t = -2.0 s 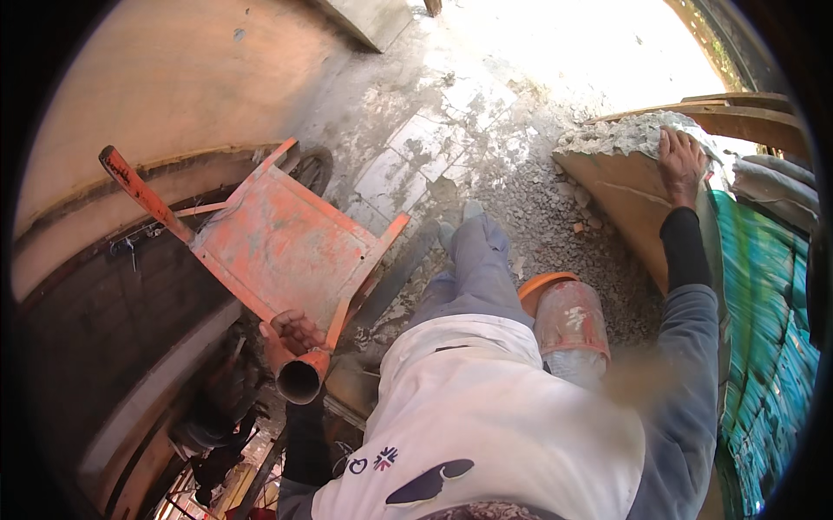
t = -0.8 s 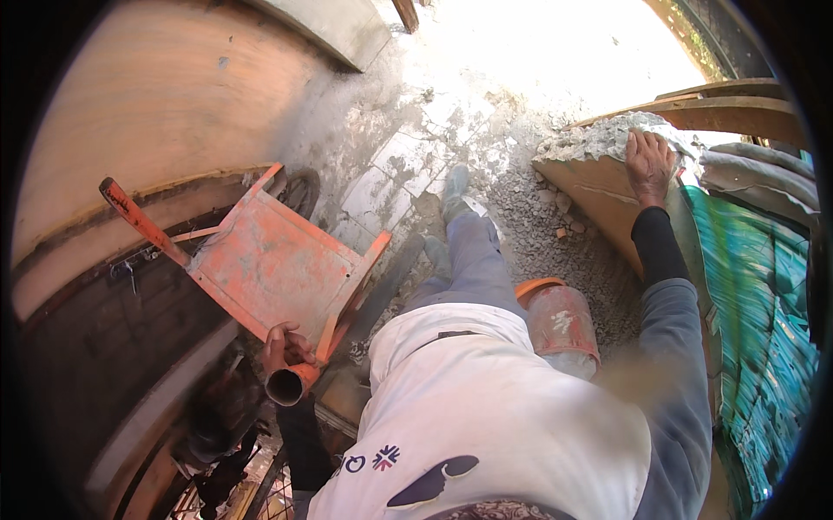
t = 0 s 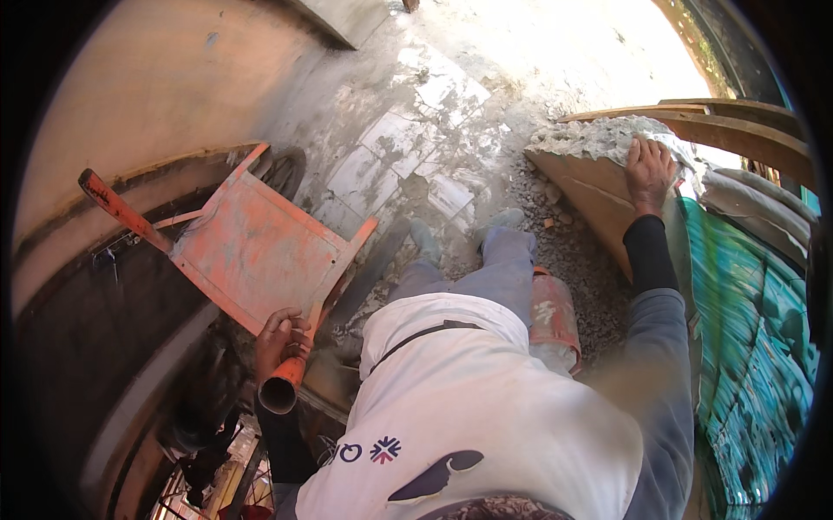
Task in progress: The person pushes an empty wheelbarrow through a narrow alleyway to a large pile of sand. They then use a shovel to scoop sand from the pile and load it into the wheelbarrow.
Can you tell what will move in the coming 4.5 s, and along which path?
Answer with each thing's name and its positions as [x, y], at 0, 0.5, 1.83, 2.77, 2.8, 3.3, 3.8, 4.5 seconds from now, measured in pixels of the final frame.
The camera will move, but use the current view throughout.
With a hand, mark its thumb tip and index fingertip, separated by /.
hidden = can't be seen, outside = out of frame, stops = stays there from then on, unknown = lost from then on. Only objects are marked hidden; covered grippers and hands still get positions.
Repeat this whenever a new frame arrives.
orange wheelbarrow: [260, 253] [244, 256] [237, 266] [197, 313] [200, 313] [160, 325] [168, 303] [219, 263]
left hand: [284, 319]/[296, 311] [284, 316]/[298, 309] [296, 290]/[313, 304] [281, 307]/[299, 303] [281, 309]/[298, 305] [241, 403]/[253, 392] [258, 366]/[297, 388] [365, 183]/[398, 254]
right hand: [637, 144]/[640, 137] [639, 146]/[642, 139] [582, 83]/[586, 72] [82, 227]/[84, 214] [88, 227]/[90, 212] [105, 216]/[106, 198] [105, 221]/[104, 218] [186, 79]/[180, 79]

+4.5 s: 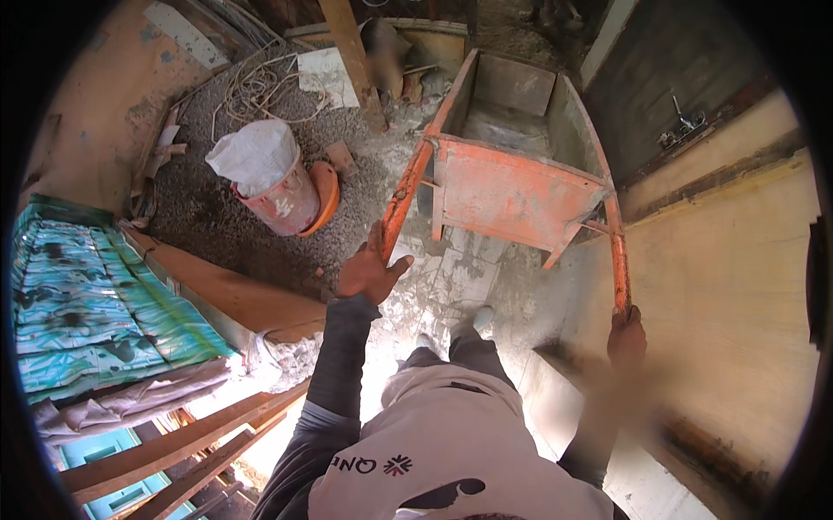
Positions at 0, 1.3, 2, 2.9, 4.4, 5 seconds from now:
orange wheelbarrow: [515, 159] [480, 223] [533, 222] [507, 290] [451, 430] [404, 487]
left hand: [411, 261]/[375, 222] [405, 320]/[391, 306] [376, 314]/[371, 309] [369, 369]/[360, 367] [318, 451]/[312, 444] [314, 493]/[309, 490]
right hand: [617, 313]/[628, 313] [585, 344]/[581, 347] [553, 363]/[556, 363] [538, 407]/[540, 406] outside outside

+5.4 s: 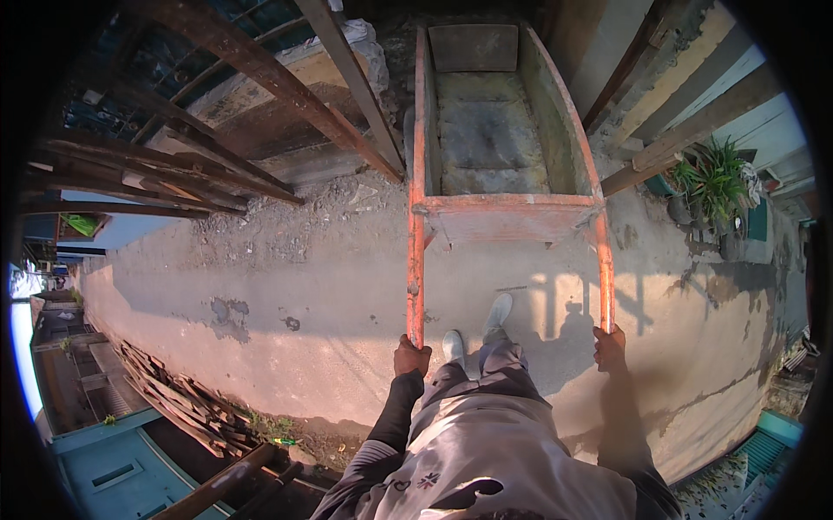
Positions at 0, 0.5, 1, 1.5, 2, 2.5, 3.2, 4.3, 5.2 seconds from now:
orange wheelbarrow: [495, 143] [517, 254] [531, 309] [532, 321] [534, 339] [561, 367] [551, 352] [466, 353] [246, 348]
left hand: [425, 348]/[410, 344] [407, 441]/[396, 436] [445, 470]/[437, 466] [463, 476]/[461, 473] [512, 494]/[508, 494] [585, 483]/[578, 486] [617, 471]/[616, 471] [591, 406]/[589, 412] [497, 346]/[489, 353]
right hand: [597, 330]/[603, 332] [567, 436]/[570, 436] [577, 446]/[583, 441] [597, 463]/[600, 458] [641, 449]/[645, 441] [683, 405]/[686, 400] [708, 369]/[711, 363] [636, 257]/[638, 248] [384, 272]/[385, 257]

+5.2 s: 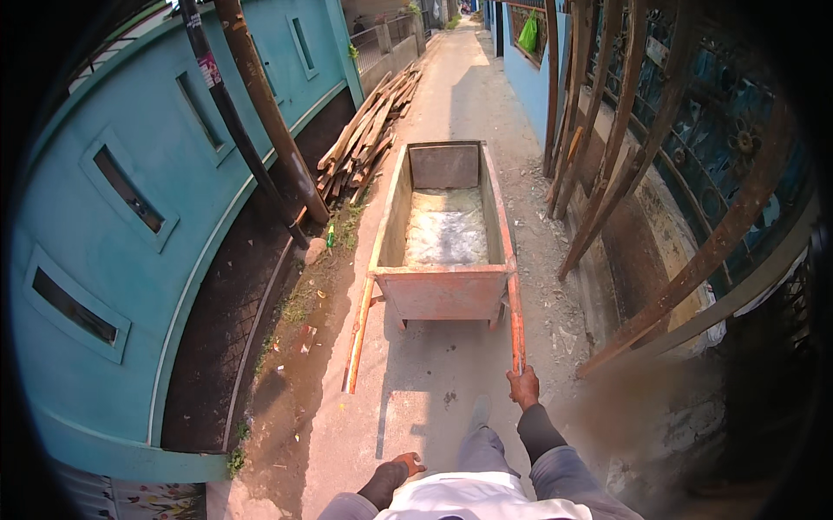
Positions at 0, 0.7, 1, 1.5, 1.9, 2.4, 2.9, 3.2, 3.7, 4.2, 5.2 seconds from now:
orange wheelbarrow: [444, 237] [444, 160] [447, 148] [440, 121] [440, 89] [450, 73] [455, 62] [457, 57] [456, 53] [456, 48] [452, 39]
left hand: [426, 470]/[417, 461] [410, 361]/[403, 369] [413, 291]/[411, 299] [419, 228]/[414, 238] [428, 171]/[420, 178] [435, 132]/[430, 135] [441, 118]/[440, 121] [443, 107]/[442, 110] [438, 88]/[437, 90] [446, 81]/[444, 83] [443, 62]/[442, 63]
right hand: [508, 377]/[519, 377] [519, 252]/[526, 256] [524, 233]/[530, 237] [479, 192]/[485, 193] [462, 128]/[466, 131] [468, 101]/[471, 104] [473, 82]/[476, 85] [479, 72]/[481, 74] [478, 68]/[481, 70] [477, 59]/[480, 61] [468, 46]/[471, 47]

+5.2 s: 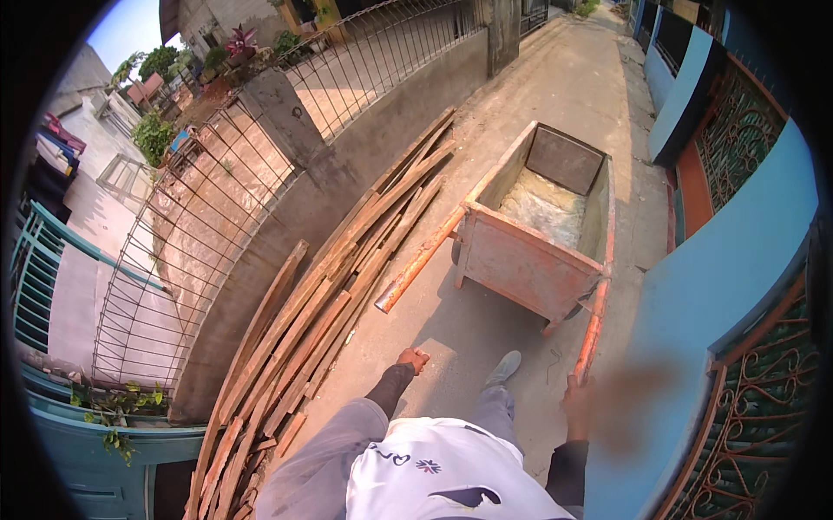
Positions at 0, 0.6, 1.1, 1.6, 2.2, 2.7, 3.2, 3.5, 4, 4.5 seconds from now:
orange wheelbarrow: [540, 224] [582, 125] [594, 83] [600, 62] [597, 42] [597, 32] [599, 29] [603, 27] [603, 22] [603, 19]
left hand: [429, 356]/[424, 359] [477, 288]/[472, 292] [540, 137]/[538, 140] [543, 144]/[537, 148] [558, 76]/[556, 77] [566, 70]/[564, 72] [571, 61]/[568, 63] [574, 41]/[573, 41] [580, 43]/[579, 44] [580, 37]/[579, 38]
right hand: [570, 374]/[576, 381] [618, 212]/[624, 222] [632, 143]/[636, 149] [635, 98]/[639, 104] [626, 67]/[629, 71] [615, 49]/[617, 53] [623, 45]/[625, 48] [624, 44]/[627, 47] [622, 37]/[625, 40] [622, 33]/[624, 36]

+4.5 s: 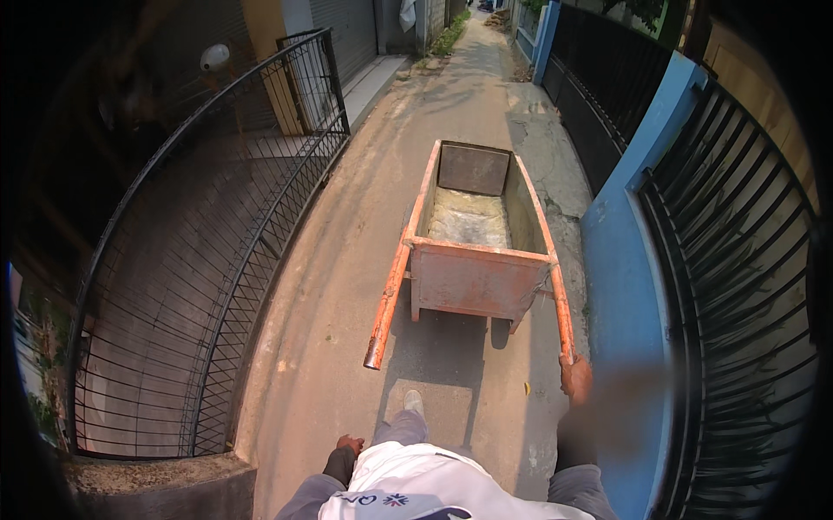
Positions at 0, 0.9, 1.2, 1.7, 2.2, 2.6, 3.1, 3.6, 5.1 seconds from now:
orange wheelbarrow: [472, 234] [476, 97] [486, 85] [488, 71] [492, 58] [490, 49] [487, 41] [486, 37] [481, 24]
left hand: [361, 441]/[357, 442] [439, 215]/[430, 221] [447, 168]/[442, 171] [450, 143]/[446, 146] [455, 104]/[454, 107] [442, 87]/[441, 88] [456, 68]/[455, 69] [450, 70]/[448, 72] [457, 40]/[457, 40]
right hand: [559, 359]/[567, 364] [520, 137]/[527, 145] [530, 122]/[536, 128] [534, 103]/[540, 107] [528, 73]/[534, 77] [522, 62]/[526, 65] [515, 51]/[518, 53] [512, 45]/[515, 48] [499, 30]/[502, 31]

